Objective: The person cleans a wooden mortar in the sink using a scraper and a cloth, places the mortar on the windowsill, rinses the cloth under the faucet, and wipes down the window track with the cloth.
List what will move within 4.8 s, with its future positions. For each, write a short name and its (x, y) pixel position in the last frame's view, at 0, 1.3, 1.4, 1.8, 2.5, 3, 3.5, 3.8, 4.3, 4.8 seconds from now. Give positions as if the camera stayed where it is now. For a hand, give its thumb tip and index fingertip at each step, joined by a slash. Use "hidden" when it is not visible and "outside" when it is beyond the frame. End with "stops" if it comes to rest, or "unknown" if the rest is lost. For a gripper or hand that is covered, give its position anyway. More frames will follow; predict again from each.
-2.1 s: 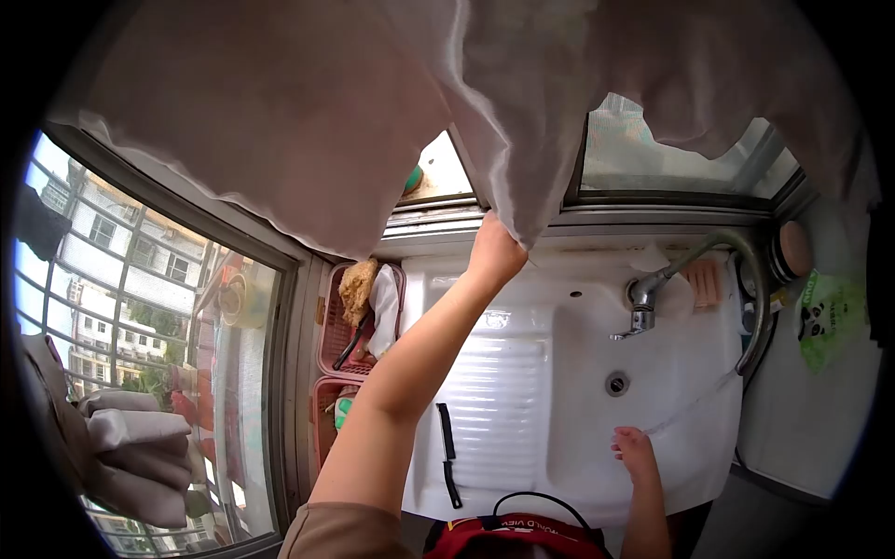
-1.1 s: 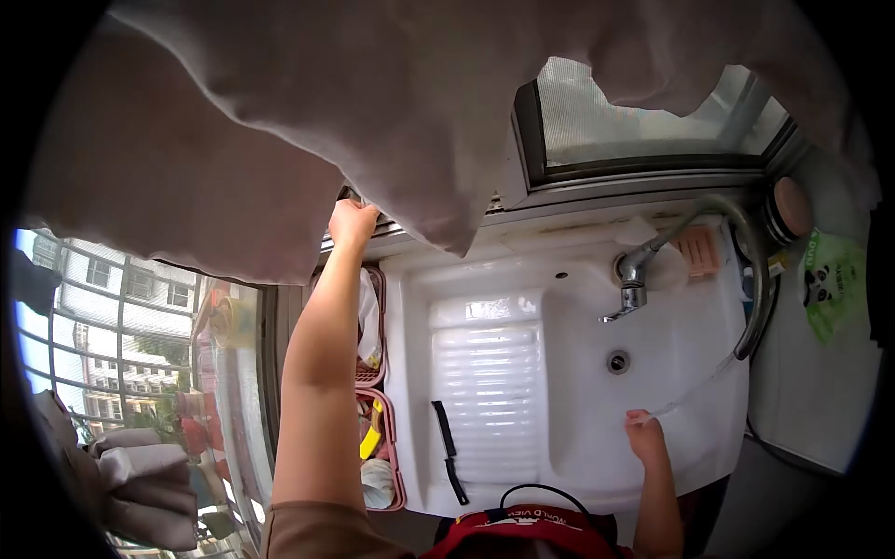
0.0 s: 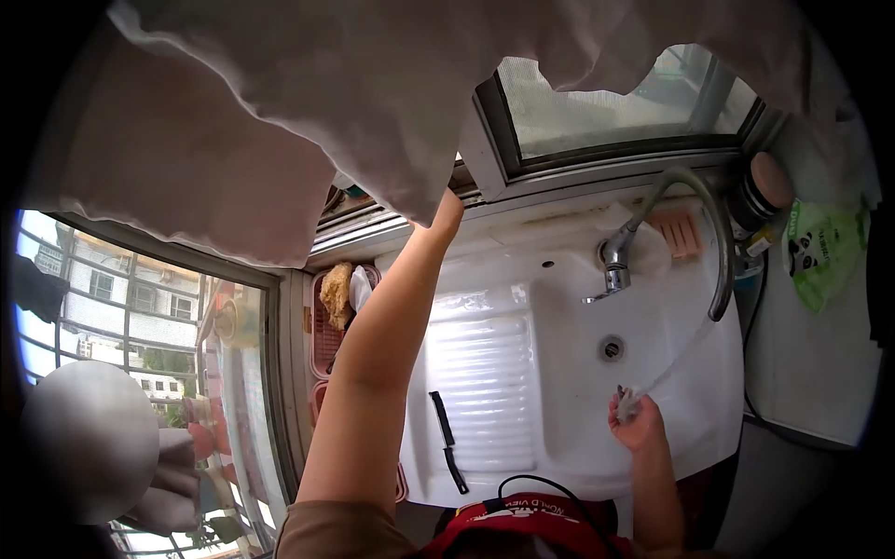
small white wiping cloth: (628, 405) (628, 406) (626, 404) (624, 404) (631, 404) (620, 397) (554, 373) hidden hidden hidden
left hand: (445, 198)/(435, 197) (378, 206)/(368, 211) (377, 204)/(367, 214) (376, 195)/(368, 210) (368, 189)/(360, 199) (555, 352)/(552, 347) (518, 399)/(522, 390) (492, 411)/(492, 390) (493, 412)/(492, 388) unknown
right hand: (639, 391)/(625, 390) (635, 389)/(628, 389) (637, 388)/(630, 388) (632, 390)/(626, 388) (638, 389)/(628, 386) (630, 386)/(618, 383) (560, 353)/(553, 340) (449, 202)/(444, 188) (448, 190)/(452, 185) (452, 205)/(456, 197)

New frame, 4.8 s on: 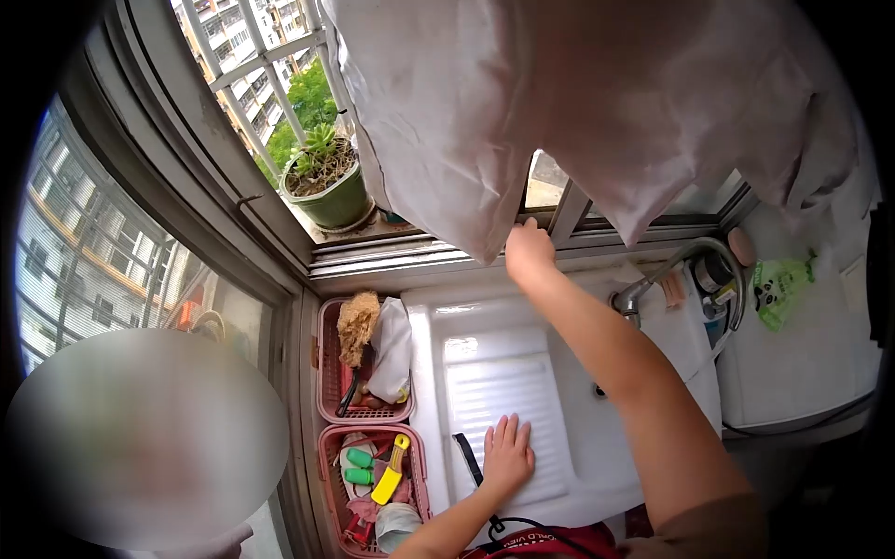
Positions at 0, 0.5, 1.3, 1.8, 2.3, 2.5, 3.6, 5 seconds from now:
small white wiping cloth: hidden hidden hidden (473, 270) (442, 227) (368, 248) (312, 259) (315, 258)
right hand: (514, 247)/(515, 241) (519, 259)/(518, 248) (504, 251)/(501, 248) (492, 265)/(488, 263) (422, 257)/(428, 246) (382, 255)/(383, 250) (326, 264)/(317, 265) (329, 253)/(320, 257)

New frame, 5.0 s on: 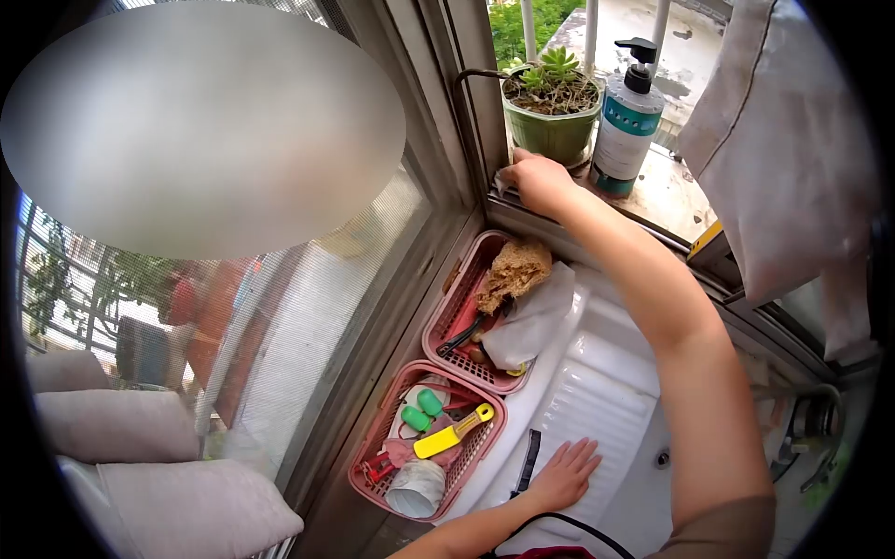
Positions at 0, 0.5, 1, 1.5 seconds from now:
small white wiping cloth: (503, 180) (505, 180) (493, 196) (504, 186)
right hand: (522, 184)/(509, 182) (519, 182)/(503, 185) (503, 195)/(500, 195) (513, 201)/(507, 198)

